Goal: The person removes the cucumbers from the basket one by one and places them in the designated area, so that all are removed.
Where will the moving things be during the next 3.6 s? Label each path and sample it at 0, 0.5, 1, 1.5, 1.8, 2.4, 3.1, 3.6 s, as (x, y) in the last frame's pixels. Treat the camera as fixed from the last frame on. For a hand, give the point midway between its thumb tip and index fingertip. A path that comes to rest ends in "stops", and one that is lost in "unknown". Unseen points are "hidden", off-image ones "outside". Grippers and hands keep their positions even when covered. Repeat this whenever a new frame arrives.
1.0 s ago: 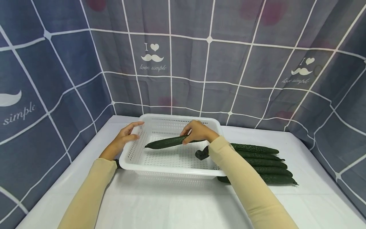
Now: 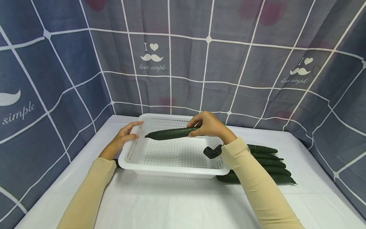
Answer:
dark green cucumber: (176, 133) (184, 133) (192, 133) (204, 138) (212, 144) (226, 158) (244, 167) (255, 175)
right hand: (188, 133) (196, 133) (207, 134) (219, 140) (226, 146) (240, 161) (259, 171) (270, 179)

